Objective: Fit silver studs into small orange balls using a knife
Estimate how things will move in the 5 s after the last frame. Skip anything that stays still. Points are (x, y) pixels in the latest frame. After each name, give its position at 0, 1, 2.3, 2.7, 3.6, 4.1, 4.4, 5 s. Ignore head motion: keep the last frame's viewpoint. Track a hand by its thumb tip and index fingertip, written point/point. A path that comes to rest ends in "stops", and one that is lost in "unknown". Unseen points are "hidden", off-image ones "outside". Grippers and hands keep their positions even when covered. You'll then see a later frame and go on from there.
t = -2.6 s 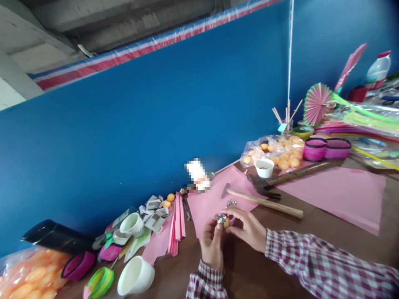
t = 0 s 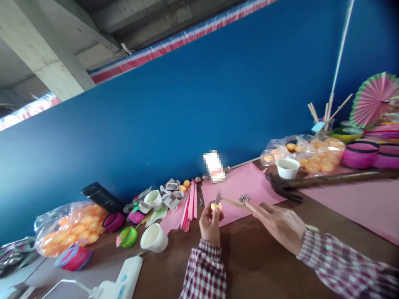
small orange ball with silver studs: (216, 207) (217, 210) (215, 207) (217, 207) (224, 209) (226, 212) (227, 212) (231, 212)
small hammer with light wooden handle: (262, 213) (264, 214) (263, 213) (264, 212) (275, 198) stops
left hand: (216, 208)/(212, 201) (220, 211)/(213, 203) (216, 208)/(213, 203) (220, 209)/(212, 201) (229, 213)/(221, 203) (231, 215)/(223, 206) (232, 215)/(224, 204) (235, 217)/(228, 204)
right hand: (258, 214)/(247, 200) (259, 214)/(246, 200) (258, 214)/(246, 199) (259, 212)/(247, 198) (272, 198)/(260, 192) (250, 206)/(248, 209) (250, 205)/(245, 206) (245, 211)/(243, 211)

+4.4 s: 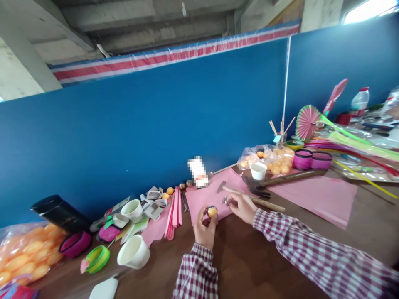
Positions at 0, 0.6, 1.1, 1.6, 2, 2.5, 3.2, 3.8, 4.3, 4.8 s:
small orange ball with silver studs: (212, 212) (216, 211) (216, 211) (218, 211) stops
left hand: (217, 214)/(209, 205) (220, 215)/(213, 205) (219, 214)/(213, 206) (222, 216)/(216, 207) (223, 216)/(217, 207) (223, 216)/(217, 207) (223, 218)/(217, 209) (223, 217)/(217, 209) (223, 216)/(217, 207) (218, 213)/(215, 209)
right hand: (231, 203)/(228, 205) (227, 209)/(226, 210) (225, 209)/(225, 211) (224, 212)/(224, 213) (224, 212)/(223, 215) (224, 212)/(224, 216) (224, 214)/(225, 216) (224, 214)/(220, 207) (223, 212)/(220, 207) (223, 217)/(219, 206)

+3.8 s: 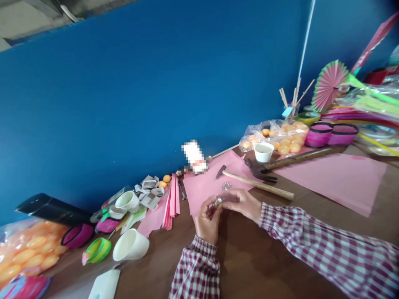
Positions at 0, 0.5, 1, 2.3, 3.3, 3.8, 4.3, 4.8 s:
small orange ball with silver studs: (218, 203) (219, 202) (218, 204) (201, 201) (197, 200) stops
small hammer with light wooden handle: (256, 184) (256, 184) (256, 184) (257, 183) (243, 197) stops
left hand: (222, 208)/(216, 198) (222, 207)/(216, 197) (216, 204)/(213, 200) (207, 204)/(199, 195) (202, 202)/(193, 195) (198, 200)/(194, 196) (191, 200)/(193, 199) (193, 202)/(195, 198)
right hand: (223, 206)/(219, 197) (222, 203)/(219, 196) (222, 209)/(217, 197) (255, 182)/(244, 178) (235, 198)/(226, 187) (235, 199)/(225, 186) (237, 196)/(227, 184) (237, 194)/(227, 185)

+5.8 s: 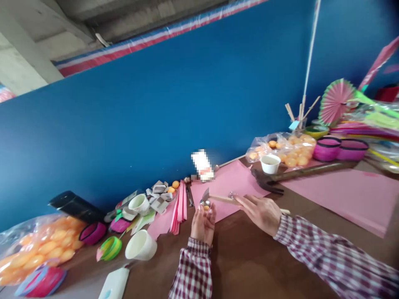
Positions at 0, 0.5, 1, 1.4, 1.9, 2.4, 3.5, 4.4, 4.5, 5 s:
left hand: (202, 206)/(204, 205) (202, 206)/(203, 203) (204, 206)/(201, 200) (205, 206)/(200, 198) (208, 207)/(201, 200) (210, 207)/(202, 200) (204, 206)/(199, 201) stops

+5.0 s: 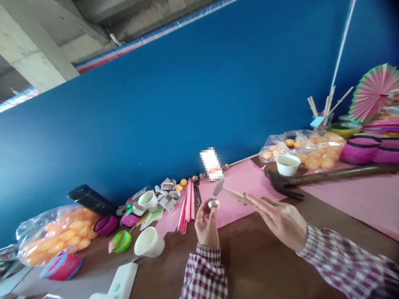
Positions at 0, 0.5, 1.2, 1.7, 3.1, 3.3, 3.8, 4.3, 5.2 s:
small orange ball with silver studs: (213, 204) (214, 205) (211, 206) (211, 206) (211, 203) (213, 204) (221, 207) (222, 209) (226, 209)
small hammer with light wooden handle: (264, 206) (266, 206) (264, 208) (264, 211) (273, 195) (280, 197) (276, 198) stops
left hand: (214, 208)/(208, 199) (210, 208)/(208, 201) (209, 208)/(206, 201) (208, 208)/(209, 204) (207, 208)/(211, 202) (209, 209)/(212, 204) (217, 209)/(218, 208) (218, 210)/(219, 210) (226, 214)/(220, 202)
right hand: (261, 209)/(247, 192) (263, 205)/(248, 190) (260, 208)/(246, 195) (259, 210)/(245, 195) (269, 195)/(256, 182) (274, 194)/(259, 184) (269, 198)/(258, 194) unknown

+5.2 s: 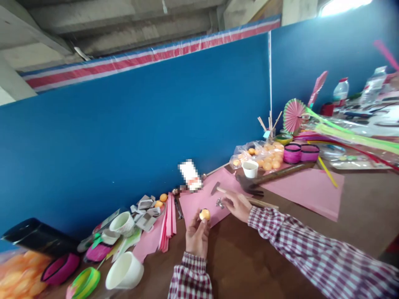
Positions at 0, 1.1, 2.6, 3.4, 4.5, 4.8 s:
left hand: (205, 220)/(199, 210) (212, 219)/(206, 211) (213, 223)/(206, 211) stops
right hand: (225, 200)/(222, 203) (216, 214)/(216, 216) (216, 217)/(217, 221) stops

